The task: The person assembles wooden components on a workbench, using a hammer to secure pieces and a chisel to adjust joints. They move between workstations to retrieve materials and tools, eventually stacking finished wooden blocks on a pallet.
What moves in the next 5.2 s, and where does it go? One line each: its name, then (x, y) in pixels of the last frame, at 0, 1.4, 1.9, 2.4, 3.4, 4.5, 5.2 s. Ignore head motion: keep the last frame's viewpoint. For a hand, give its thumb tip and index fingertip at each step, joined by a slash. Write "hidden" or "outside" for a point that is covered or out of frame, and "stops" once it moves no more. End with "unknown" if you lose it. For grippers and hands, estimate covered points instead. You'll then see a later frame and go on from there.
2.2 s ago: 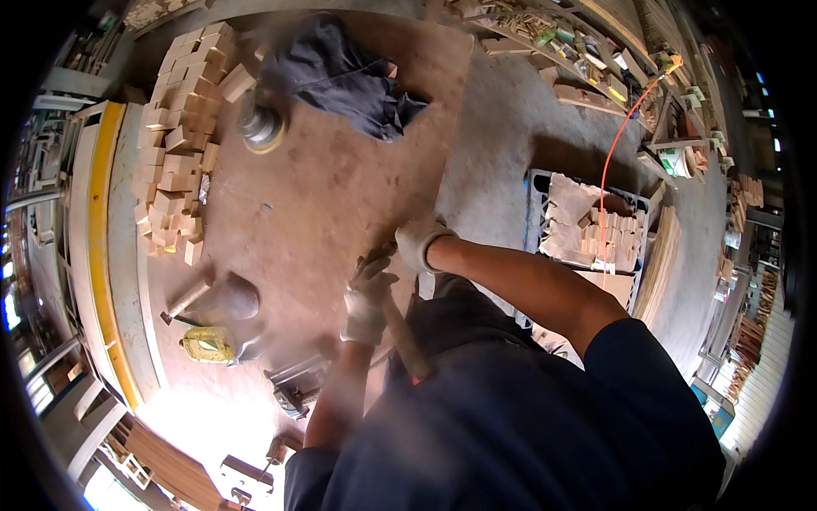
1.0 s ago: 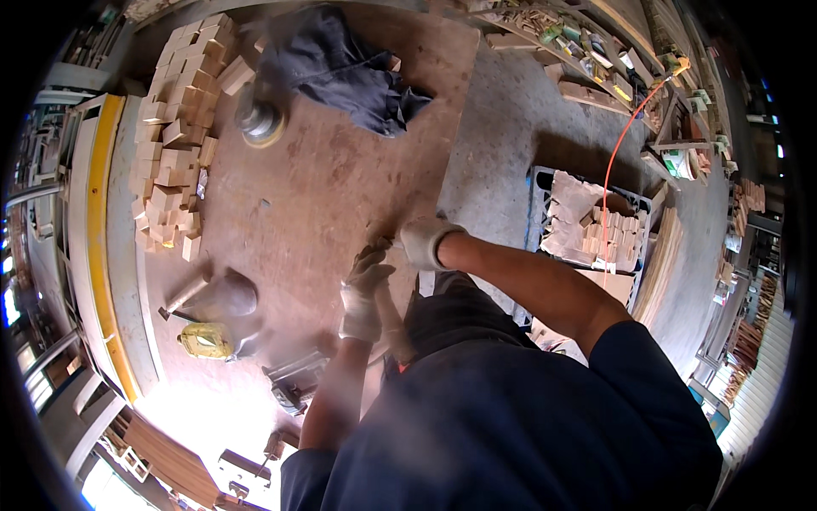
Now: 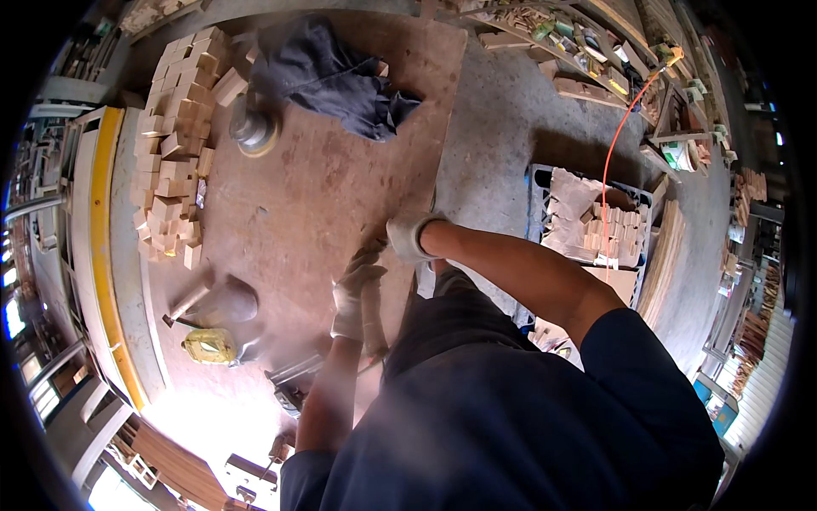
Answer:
claw hammer with orange-banded wooden handle: (370, 304) (365, 302) (360, 297) (361, 294) (331, 282) (401, 277) (394, 274)
wooden-handled chisel: hidden hidden (391, 237) hidden hidden (407, 225) (371, 228)
left hand: (380, 278)/(383, 273) (376, 275)/(382, 272) (375, 272)/(379, 270) (375, 269)/(379, 267) (366, 269)/(368, 264) (368, 265)/(378, 253) (342, 228)/(326, 215)
right hand: (410, 254)/(412, 248) (401, 253)/(401, 248) (403, 249)/(399, 243) (395, 254)/(394, 250) (391, 252)/(390, 247) (411, 233)/(416, 235) (390, 239)/(392, 235)

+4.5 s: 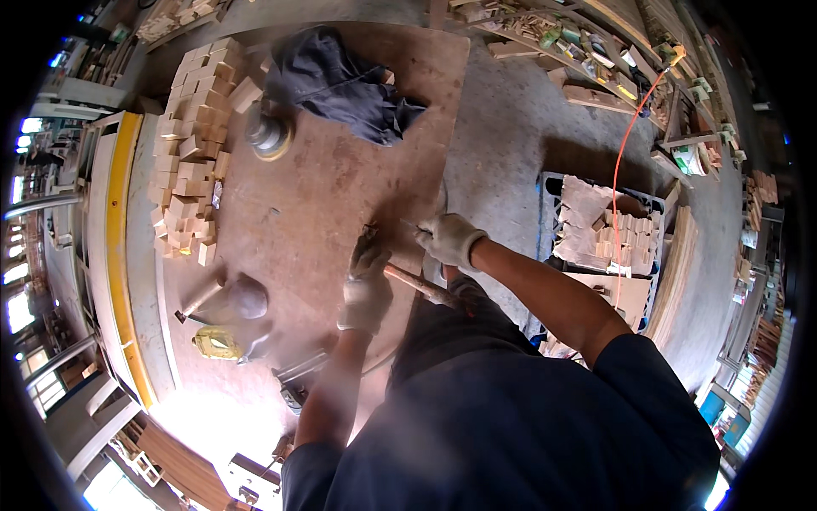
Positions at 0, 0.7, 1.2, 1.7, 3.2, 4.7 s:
wooden-handled chisel: (415, 227) (381, 231) (382, 230) (384, 229) hidden hidden
left hand: (377, 267)/(387, 254) (353, 230)/(337, 217) (364, 232)/(344, 217) (359, 230)/(341, 216) (364, 232)/(342, 216) (365, 235)/(342, 218)
right hand: (419, 235)/(424, 238) (399, 241)/(401, 238) (395, 245)/(397, 241) (396, 233)/(402, 233) (398, 235)/(400, 235) (406, 232)/(406, 232)

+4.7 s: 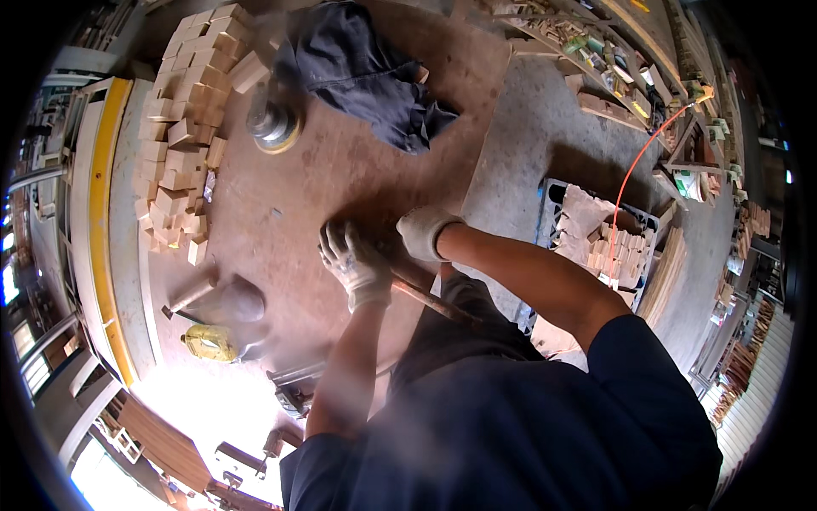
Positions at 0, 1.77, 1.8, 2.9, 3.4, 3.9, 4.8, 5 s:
claw hammer with orange-banded wooden handle: (412, 291) (425, 278) (428, 278) (427, 288) (421, 282) stops
left hand: (373, 241)/(350, 221) (389, 261)/(375, 243) (391, 262)/(377, 244) (398, 242)/(401, 236) (402, 240)/(403, 231) (402, 239)/(403, 233) stops
right hand: (420, 246)/(418, 244) (475, 300)/(483, 292) (478, 299)/(486, 291) (426, 286)/(404, 262) (406, 287)/(391, 261) stops

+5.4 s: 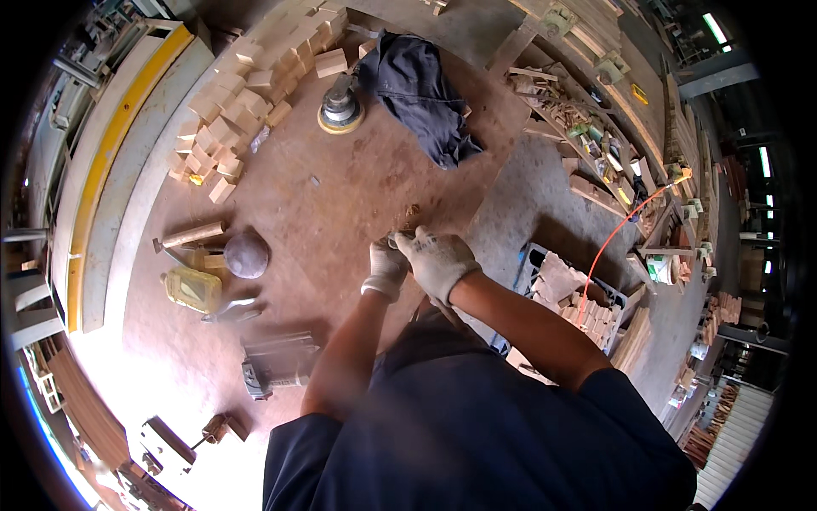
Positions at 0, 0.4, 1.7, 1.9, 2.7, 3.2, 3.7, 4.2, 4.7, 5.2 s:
claw hammer with orange-banded wooden handle: (428, 293) (431, 295) (427, 288) (428, 285) (409, 288) (444, 276) (443, 277) (451, 268) (461, 269) (482, 290)
wooden-handled chisel: hidden hidden hidden (417, 226) (361, 209) stops
left hand: (418, 240)/(420, 234) (417, 239)/(418, 232) (414, 238)/(417, 231) (416, 241)/(417, 234) (394, 256)/(392, 243) (436, 251)/(422, 226) (417, 235)/(422, 239) (411, 237)/(414, 228) (427, 246)/(422, 228) (413, 243)/(408, 230)
right hand: (415, 265)/(407, 240) (420, 270)/(411, 245) (421, 266)/(404, 243) (437, 243)/(428, 222) (414, 298)/(418, 293) (431, 301)/(434, 303) (430, 305)/(436, 308) (441, 297)/(441, 305) (446, 294)/(450, 297) (470, 314)/(479, 316)

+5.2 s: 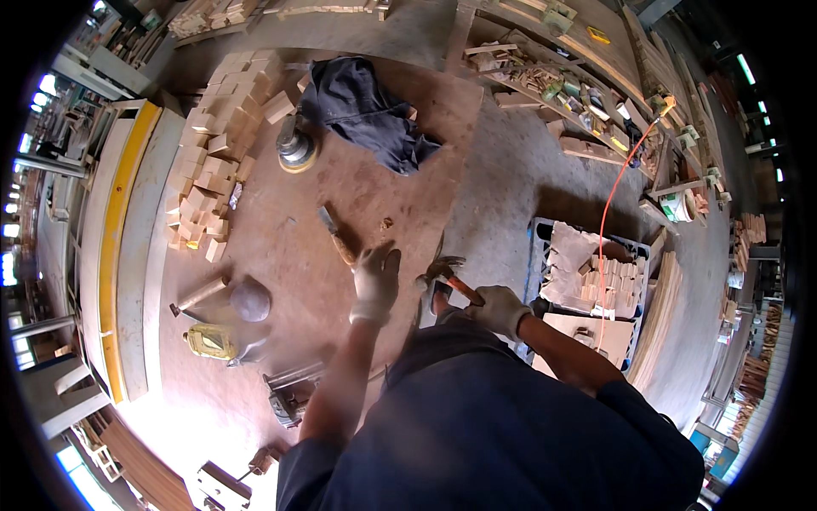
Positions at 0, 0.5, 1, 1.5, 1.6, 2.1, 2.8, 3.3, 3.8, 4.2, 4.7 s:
claw hammer with orange-banded wooden handle: (461, 287) (472, 306) (464, 307) (368, 294) (334, 290) (322, 285) (311, 265) stops
pneumatic nail gun with black hose: (294, 392) (294, 392) (294, 392) (294, 392) (294, 392) (301, 389) (306, 333) (300, 322) stops
left hand: (395, 255)/(388, 244) (437, 248)/(420, 221) (410, 276)/(401, 260) (333, 318)/(324, 311) (327, 339)/(315, 333) (313, 391)/(318, 395) (321, 336)/(311, 342) (437, 424)/(435, 425) (448, 458)/(446, 456) (450, 476)/(450, 474) (450, 470)/(454, 464)
right hand: (464, 311)/(478, 310) (478, 331)/(492, 327) (472, 327)/(485, 321) (388, 307)/(393, 295) (361, 304)/(364, 295) (372, 301)/(379, 299) (437, 301)/(433, 284) (510, 300)/(511, 294) (425, 375)/(427, 368) (374, 403)/(349, 388) (375, 446)/(346, 450)

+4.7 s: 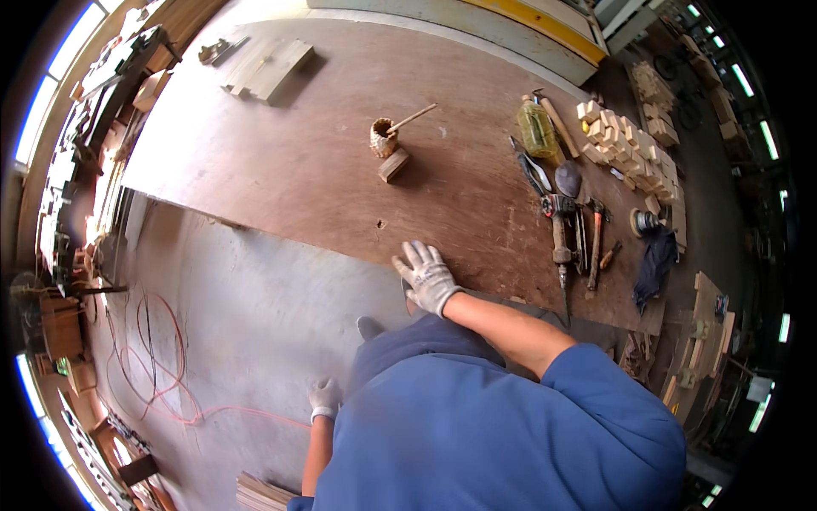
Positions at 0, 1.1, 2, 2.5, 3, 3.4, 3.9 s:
glue pot with stick: (383, 137) (383, 137) (383, 137) (391, 138) (486, 138) (472, 137) (476, 136)
small wooden block: (393, 165) (393, 161) (409, 139) (434, 154) (460, 171) (460, 171) (402, 149)
left hand: (331, 379)/(336, 381) (351, 393)/(347, 393) (352, 384)/(353, 387) (367, 396)/(362, 398) (361, 389)/(358, 392) (356, 393)/(354, 394) (366, 397)/(364, 397)
right hand: (410, 292)/(401, 256) (385, 184)/(380, 169) (396, 159)/(414, 135) (392, 139)/(388, 137) (472, 140)/(485, 139) (467, 159)/(483, 158) (407, 169)/(421, 154)

